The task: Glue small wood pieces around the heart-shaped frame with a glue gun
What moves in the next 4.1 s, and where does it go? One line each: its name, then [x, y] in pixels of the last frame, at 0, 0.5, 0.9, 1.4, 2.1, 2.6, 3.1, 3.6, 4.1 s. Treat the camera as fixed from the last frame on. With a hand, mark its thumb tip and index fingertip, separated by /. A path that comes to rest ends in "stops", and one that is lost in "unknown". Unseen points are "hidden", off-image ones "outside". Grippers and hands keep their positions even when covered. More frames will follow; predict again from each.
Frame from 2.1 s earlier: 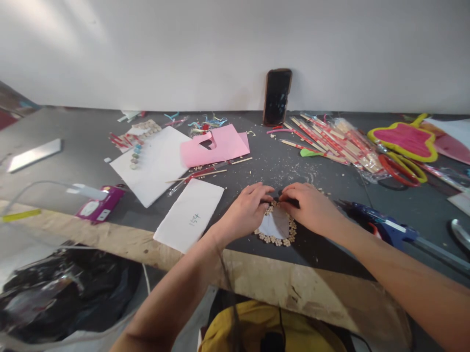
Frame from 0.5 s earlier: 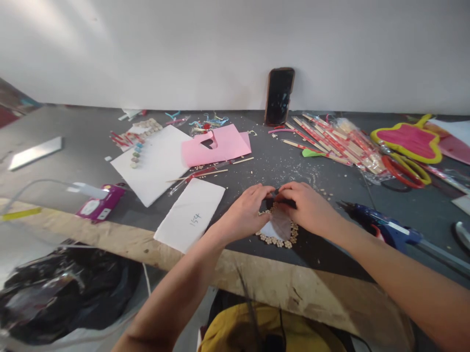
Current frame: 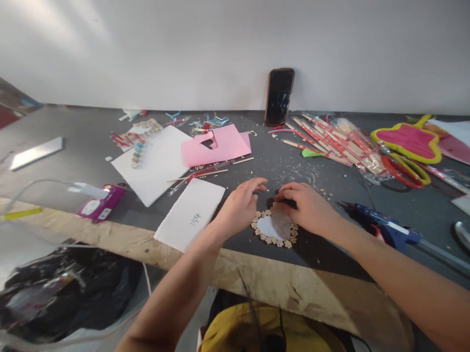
left hand: [253, 197]/[268, 183] [251, 195]/[264, 181] [252, 196]/[264, 182] [250, 188]/[260, 174] [228, 240]/[234, 218] [237, 245]/[244, 225] [245, 221]/[251, 197] [281, 201]/[279, 189] [265, 178]/[264, 189]
right hand: [280, 203]/[274, 202] [280, 201]/[273, 203] [280, 201]/[272, 202] [284, 195]/[275, 194] [340, 322]/[326, 303] [334, 313]/[321, 296] [334, 316]/[321, 298] [337, 318]/[322, 305] [344, 335]/[332, 325]

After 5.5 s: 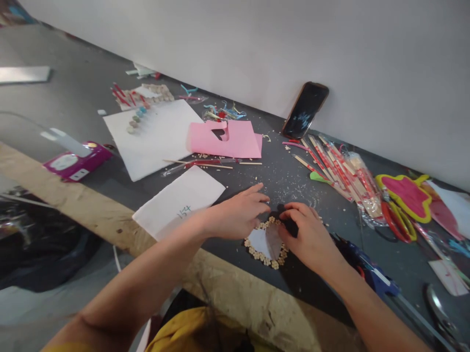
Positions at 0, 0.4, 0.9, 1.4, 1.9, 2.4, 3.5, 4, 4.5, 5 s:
left hand: [259, 220]/[271, 217] [251, 210]/[269, 213] [253, 213]/[268, 216] [252, 218]/[270, 218] [256, 216]/[271, 219] [258, 214]/[270, 218] [257, 215]/[270, 218] [250, 194]/[270, 197] [246, 180]/[265, 177] [248, 181]/[267, 178]
right hand: [280, 224]/[280, 220] [280, 223]/[279, 218] [279, 224]/[280, 221] [280, 222]/[279, 221] [280, 220]/[279, 220] [282, 221]/[279, 218] [281, 223]/[279, 220] [283, 221]/[277, 214] [264, 227]/[257, 221] [261, 227]/[257, 222]

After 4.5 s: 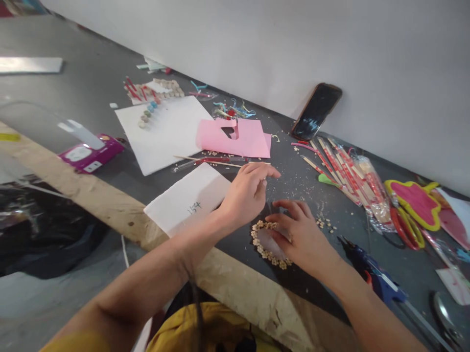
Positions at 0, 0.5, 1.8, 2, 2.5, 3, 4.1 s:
left hand: [259, 180]/[277, 178] [260, 181]/[279, 179] [259, 244]/[261, 220] [254, 253]/[254, 224] [260, 252]/[259, 224] [260, 253]/[258, 222] [262, 230]/[261, 213]

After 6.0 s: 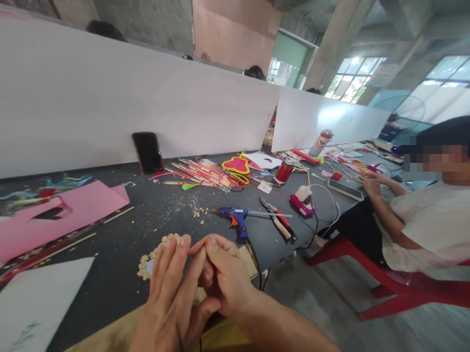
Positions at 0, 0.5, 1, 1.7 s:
right hand: [206, 233]/[191, 252] [202, 292]/[190, 293] [186, 280]/[171, 308] [262, 224]/[260, 212]

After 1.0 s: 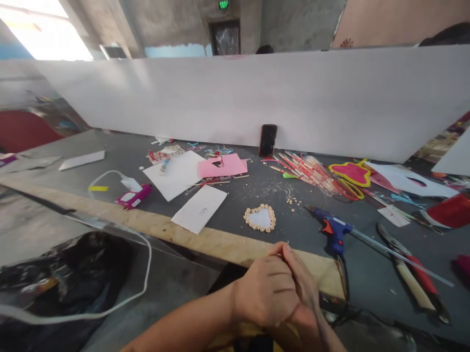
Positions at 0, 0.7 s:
left hand: [306, 300]/[286, 306] [231, 232]/[229, 210]
right hand: [283, 244]/[265, 255] [382, 260]/[380, 245]

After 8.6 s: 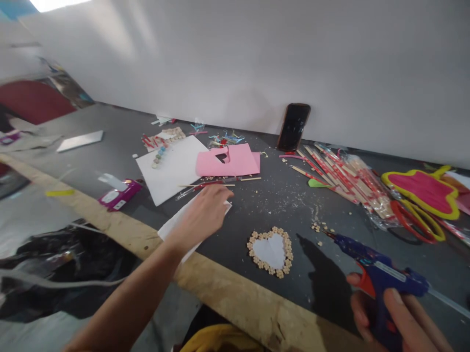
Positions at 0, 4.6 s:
left hand: [227, 201]/[232, 196] [258, 258]/[260, 236]

